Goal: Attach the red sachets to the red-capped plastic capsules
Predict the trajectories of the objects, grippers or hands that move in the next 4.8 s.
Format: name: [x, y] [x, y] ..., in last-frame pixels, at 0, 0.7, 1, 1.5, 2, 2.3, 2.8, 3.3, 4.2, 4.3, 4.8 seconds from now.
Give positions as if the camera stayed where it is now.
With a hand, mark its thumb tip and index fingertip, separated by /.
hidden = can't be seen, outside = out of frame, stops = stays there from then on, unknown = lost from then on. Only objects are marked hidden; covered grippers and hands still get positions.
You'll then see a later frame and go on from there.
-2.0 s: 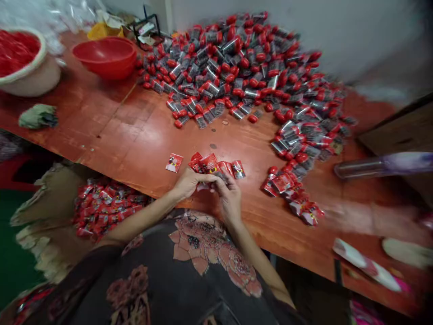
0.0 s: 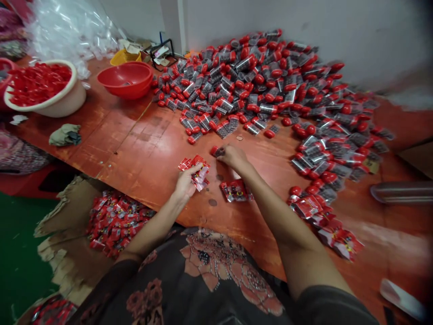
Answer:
bunch of red sachets: [196, 171] [207, 181] [210, 183] [214, 182] [216, 183] [215, 183] [221, 183] [219, 184] [215, 182] [217, 185] [222, 185]
red-capped plastic capsule: [219, 152] [231, 190] [231, 198] [234, 195] [234, 194] [234, 196] [239, 198] [237, 197] [235, 194] [236, 193] [240, 193]
left hand: [202, 165]/[199, 163] [223, 173]/[217, 175] [226, 178]/[219, 177] [231, 190]/[226, 183] [233, 195]/[227, 186] [232, 191]/[224, 175] [239, 193]/[231, 188] [237, 191]/[229, 189] [230, 186]/[226, 184] [233, 189]/[228, 187] [238, 198]/[232, 191]
right hand: [218, 155]/[219, 151] [233, 197]/[231, 184] [236, 200]/[231, 187] [235, 199]/[233, 187] [235, 200]/[235, 188] [233, 203]/[234, 190] [234, 200]/[237, 191] [234, 200]/[237, 193] [234, 200]/[236, 194] [235, 198]/[237, 192] [233, 201]/[240, 185]

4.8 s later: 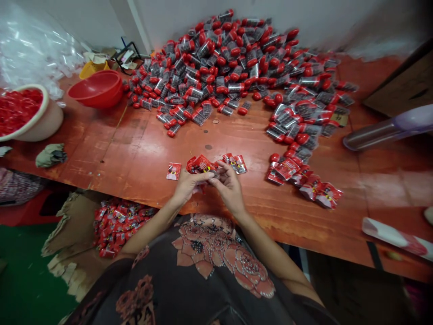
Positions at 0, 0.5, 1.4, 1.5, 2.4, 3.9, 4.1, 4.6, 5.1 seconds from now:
bunch of red sachets: [198, 166] [200, 173] [186, 154] [184, 156] [192, 161] [193, 164] [193, 164] [197, 167] [198, 166]
red-capped plastic capsule: [216, 170] [238, 168] hidden hidden hidden hidden hidden hidden hidden
red-capped plastic capsule: [244, 108] [244, 108] [242, 106] [238, 115] [214, 167] [210, 178] [211, 174] stops
left hand: [213, 173]/[209, 169] [207, 167]/[205, 165] [195, 147]/[192, 149] [192, 148]/[190, 149] [201, 153]/[197, 154] [208, 164]/[201, 162] [209, 165]/[201, 162] [212, 172]/[204, 167] [214, 172]/[208, 167]
right hand: [211, 178]/[215, 162] [230, 170]/[235, 163] [244, 110]/[236, 107] [241, 115]/[236, 115] [215, 172]/[214, 156] [211, 182]/[205, 168] [213, 178]/[209, 164] [215, 179]/[213, 169] [213, 182]/[213, 167]

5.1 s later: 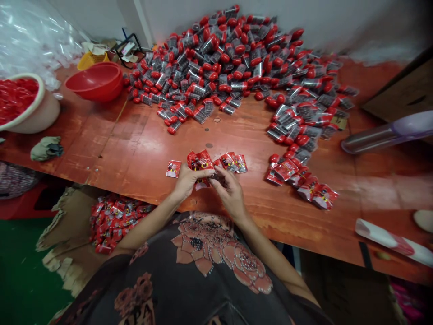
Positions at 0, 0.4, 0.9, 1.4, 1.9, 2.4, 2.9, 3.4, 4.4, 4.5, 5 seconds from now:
bunch of red sachets: [199, 163] [201, 163] [200, 167] [202, 164] [205, 172] [206, 175] [211, 179] [216, 184] [197, 159] stops
red-capped plastic capsule: [215, 172] [217, 172] [216, 169] [222, 171] [222, 173] [246, 161] hidden hidden hidden hidden hidden
red-capped plastic capsule: hidden hidden hidden hidden hidden hidden hidden hidden [259, 130] [251, 129] [220, 162]
left hand: [214, 170]/[209, 165] [216, 173]/[211, 168] [216, 170]/[211, 165] [217, 172]/[211, 167] [217, 174]/[213, 170] [214, 168]/[212, 165] [219, 167]/[219, 166] [221, 184]/[222, 180] [205, 148]/[203, 150] stops
right hand: [213, 180]/[214, 165] [215, 179]/[216, 165] [217, 177]/[219, 162] [213, 180]/[217, 165] [219, 179]/[220, 171] [247, 164]/[248, 159] [222, 173]/[222, 161] [228, 184]/[228, 170] [264, 128]/[263, 129] [255, 129]/[252, 127] [226, 162]/[220, 155]

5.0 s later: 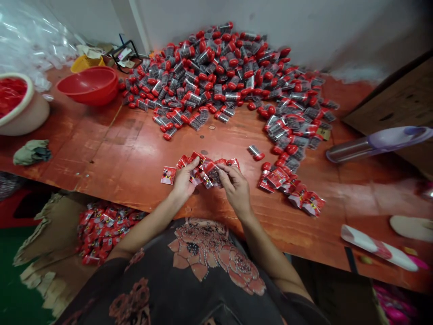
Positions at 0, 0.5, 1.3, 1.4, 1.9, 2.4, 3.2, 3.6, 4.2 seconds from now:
left hand: [200, 157]/[198, 159] [207, 165]/[202, 166] [206, 166]/[200, 170] [207, 167]/[202, 171] [210, 172]/[204, 173] [208, 171]/[202, 172] [212, 171]/[206, 175] [204, 162]/[201, 170] [208, 170]/[202, 173]
right hand: [221, 171]/[215, 164] [219, 175]/[213, 166] [220, 183]/[214, 171] [222, 183]/[213, 172] stops

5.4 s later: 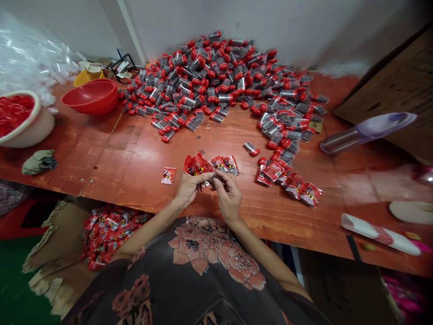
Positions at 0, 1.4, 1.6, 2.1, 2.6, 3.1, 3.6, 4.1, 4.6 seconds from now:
red-capped plastic capsule: [212, 175] [234, 164] hidden hidden hidden hidden hidden hidden hidden
red-capped plastic capsule: [251, 149] [251, 149] [251, 149] [250, 146] [235, 164] [218, 169] [211, 173] stops
left hand: [213, 172]/[208, 173] [204, 166]/[203, 165] [209, 167]/[208, 165] [207, 156]/[204, 156] [200, 157]/[201, 155] [202, 160]/[203, 159] [201, 160]/[199, 161] [203, 161]/[197, 162] [204, 163]/[198, 164]
right hand: [217, 181]/[215, 170] [230, 167]/[231, 159] [212, 171]/[211, 162] [246, 148]/[247, 144] [227, 167]/[233, 161] [215, 178]/[215, 165] [211, 180]/[210, 162] [212, 181]/[212, 169] [214, 178]/[214, 170]

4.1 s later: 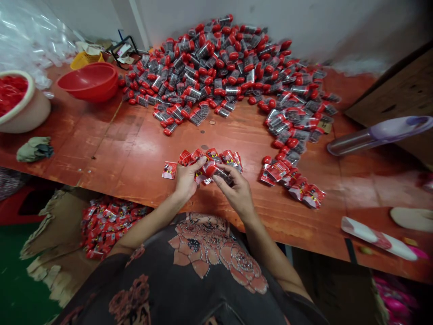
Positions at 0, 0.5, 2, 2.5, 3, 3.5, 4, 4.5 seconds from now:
bunch of red sachets: [192, 163] [193, 164] hidden [138, 220] [175, 188] [194, 167] [202, 164] [201, 166]
red-capped plastic capsule: [216, 172] [217, 171] [177, 202] [145, 227] [189, 187] [214, 159] hidden hidden
right hand: [216, 178]/[215, 165] [218, 175]/[218, 167] [180, 199]/[182, 185] [155, 215]/[156, 198] [194, 188]/[195, 185] [210, 173]/[212, 159] [274, 149]/[271, 147] unknown

